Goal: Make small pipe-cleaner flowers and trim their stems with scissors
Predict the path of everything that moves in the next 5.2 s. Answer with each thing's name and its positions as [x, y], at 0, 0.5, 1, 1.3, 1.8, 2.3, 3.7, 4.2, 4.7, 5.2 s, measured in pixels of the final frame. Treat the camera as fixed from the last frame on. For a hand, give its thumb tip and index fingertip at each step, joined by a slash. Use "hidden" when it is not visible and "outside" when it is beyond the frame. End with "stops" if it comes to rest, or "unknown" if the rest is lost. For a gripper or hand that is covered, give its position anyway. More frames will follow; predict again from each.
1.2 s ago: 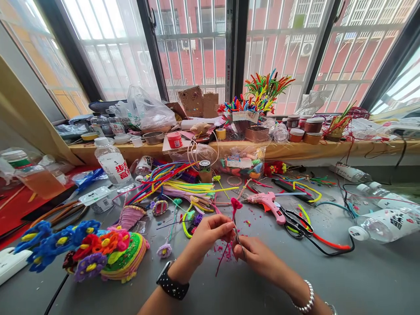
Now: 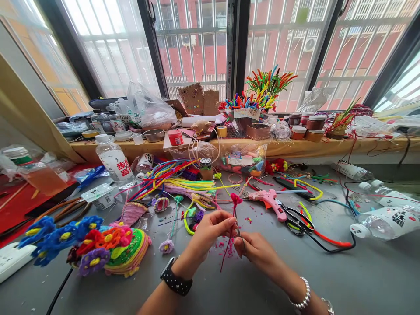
right hand: [235, 238]/[242, 257] [236, 238]/[240, 260] [235, 238]/[242, 258] [237, 236]/[246, 257] [236, 238]/[244, 258] [234, 236]/[246, 258] [237, 239]/[239, 262] [238, 240]/[240, 260] [233, 246]/[244, 255] [233, 241]/[248, 246]

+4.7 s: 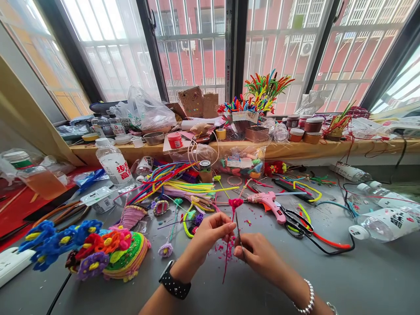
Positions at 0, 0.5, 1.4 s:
right hand: [232, 249]/[244, 258] [232, 244]/[248, 249] [235, 243]/[238, 256]

